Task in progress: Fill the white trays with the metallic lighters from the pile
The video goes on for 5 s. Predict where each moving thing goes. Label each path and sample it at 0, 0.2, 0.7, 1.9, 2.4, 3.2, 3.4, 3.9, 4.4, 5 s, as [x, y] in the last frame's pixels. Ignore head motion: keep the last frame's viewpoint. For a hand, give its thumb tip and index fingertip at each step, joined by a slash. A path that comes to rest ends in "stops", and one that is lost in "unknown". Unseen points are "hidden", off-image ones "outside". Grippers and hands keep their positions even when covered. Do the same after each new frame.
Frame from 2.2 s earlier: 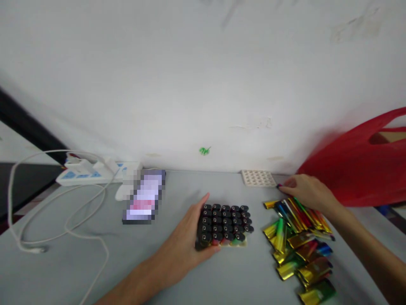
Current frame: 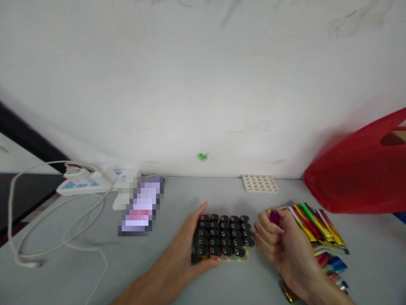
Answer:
purple and gold metallic lighter: [275, 219] [275, 218] [274, 217] [274, 251] [254, 250] [248, 246] [249, 247] [249, 249] [250, 254] [250, 254]
left hand: [213, 258]/[206, 205] [214, 259]/[205, 204] [212, 259]/[205, 204] [213, 255]/[206, 203] [214, 253]/[205, 202] [213, 254]/[205, 203] [213, 253]/[205, 202] [217, 261]/[200, 199] [216, 263]/[206, 200] [220, 271]/[215, 208]
right hand: [264, 208]/[279, 234] [265, 211]/[280, 235] [271, 206]/[282, 234] [273, 252]/[267, 242] [252, 261]/[248, 251] [248, 243]/[244, 222] [241, 260]/[236, 205] [237, 253]/[232, 207] [236, 258]/[231, 207] [231, 262]/[227, 212]

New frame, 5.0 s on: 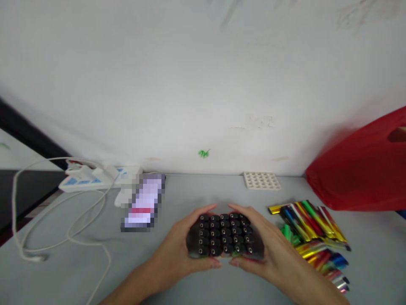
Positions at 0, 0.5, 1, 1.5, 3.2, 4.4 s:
white tray filled with lighters: [224, 236] [226, 235] [225, 236] [225, 236] [214, 233] [228, 175]
purple and gold metallic lighter: [252, 251] [251, 251] [252, 248] [251, 248] hidden [242, 182]
left hand: [222, 267]/[217, 206] [226, 263]/[219, 202] [227, 269]/[216, 203] [229, 266]/[217, 202] [226, 262]/[212, 197] [210, 236]/[201, 192]
right hand: [233, 259]/[229, 209] [229, 260]/[228, 214] [233, 261]/[232, 212] [230, 258]/[230, 216] [193, 255]/[209, 214] [230, 214]/[225, 212]

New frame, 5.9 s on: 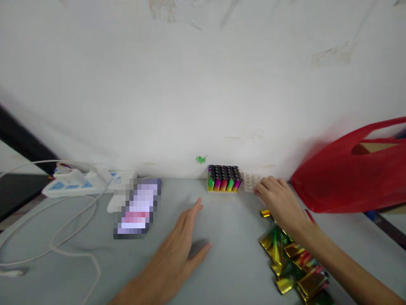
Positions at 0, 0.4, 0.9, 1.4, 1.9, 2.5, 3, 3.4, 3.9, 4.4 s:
white slotted plastic tray: [255, 182] [230, 232] [220, 236] [221, 242] [225, 234] [231, 250] [230, 252] [231, 258] stops
silver and gold metallic lighter: [266, 213] [266, 213] [268, 214] [253, 207] [249, 209] [258, 215] [261, 219] stops
left hand: [204, 241]/[202, 201] [202, 230]/[201, 201] [209, 251]/[216, 215] [208, 273]/[217, 217] [198, 251]/[210, 210] [208, 262]/[224, 253] [207, 268]/[229, 251] [212, 281]/[229, 243] outside/[224, 229] outside/[222, 230]
right hand: [261, 195]/[258, 196] [228, 244]/[226, 247] [271, 211]/[264, 207] [249, 207]/[255, 211] [251, 214]/[238, 204] [257, 204]/[247, 222] [255, 207]/[263, 240] [259, 210]/[266, 241] stops

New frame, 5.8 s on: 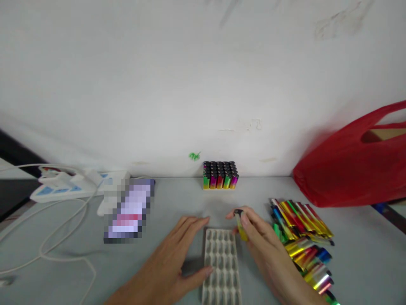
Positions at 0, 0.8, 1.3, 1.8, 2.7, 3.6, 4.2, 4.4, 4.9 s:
silver and gold metallic lighter: [240, 224] [218, 235] [219, 237] [215, 234] [210, 234] stops
green and gold metallic lighter: [278, 233] [278, 233] [278, 233] [278, 233] [273, 236] [236, 228] [245, 231] [246, 231] [250, 228]
left hand: [206, 269]/[214, 222] [210, 270]/[216, 232] [211, 274]/[218, 231] [213, 275]/[219, 231] [207, 275]/[210, 216] [209, 274]/[209, 214] [207, 272]/[208, 214] stops
right hand: [243, 215]/[230, 219] [215, 244]/[214, 236] [217, 244]/[214, 233] [217, 242]/[210, 229] [276, 236]/[275, 235] [237, 207]/[228, 230] [245, 211]/[252, 251] [248, 212]/[254, 250] [250, 216]/[257, 247]

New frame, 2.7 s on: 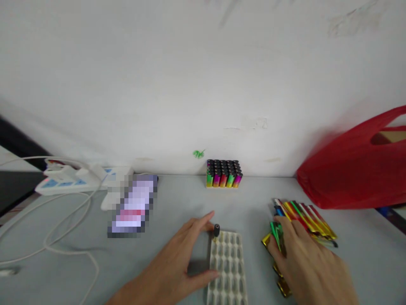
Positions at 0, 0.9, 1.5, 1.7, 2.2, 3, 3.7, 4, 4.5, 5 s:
green and gold metallic lighter: [277, 236] [242, 226] [252, 229] [252, 229] [255, 227] [256, 227] [241, 228] [228, 227] [225, 230] [221, 231]
right hand: [280, 236]/[278, 235] [242, 205]/[232, 228] [250, 209]/[256, 249] [253, 210]/[258, 249] [255, 215]/[261, 246] [255, 213]/[260, 246] [244, 218]/[230, 222] [229, 227]/[223, 222] [223, 231]/[218, 228] [222, 238]/[218, 228]

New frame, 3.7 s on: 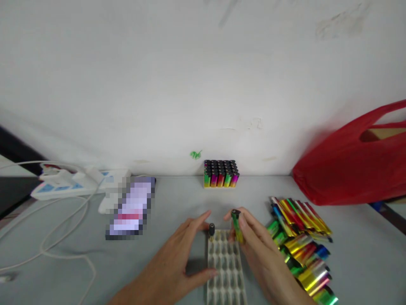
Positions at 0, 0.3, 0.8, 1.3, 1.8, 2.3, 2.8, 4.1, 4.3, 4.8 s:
green and gold metallic lighter: [237, 226] [225, 226] [223, 229] [218, 230] stops
blue and gold metallic lighter: [280, 219] [280, 219] [280, 219] [280, 219] [276, 215] [273, 213] [259, 215] [255, 221] [255, 222] [258, 219]
right hand: [240, 217]/[227, 221] [226, 226]/[220, 222] [220, 230]/[215, 228] [219, 237]/[216, 228] [255, 210]/[257, 203] [273, 208]/[281, 210] [251, 206]/[250, 222] [253, 206]/[257, 238] [254, 206]/[258, 238] [258, 208]/[258, 234]

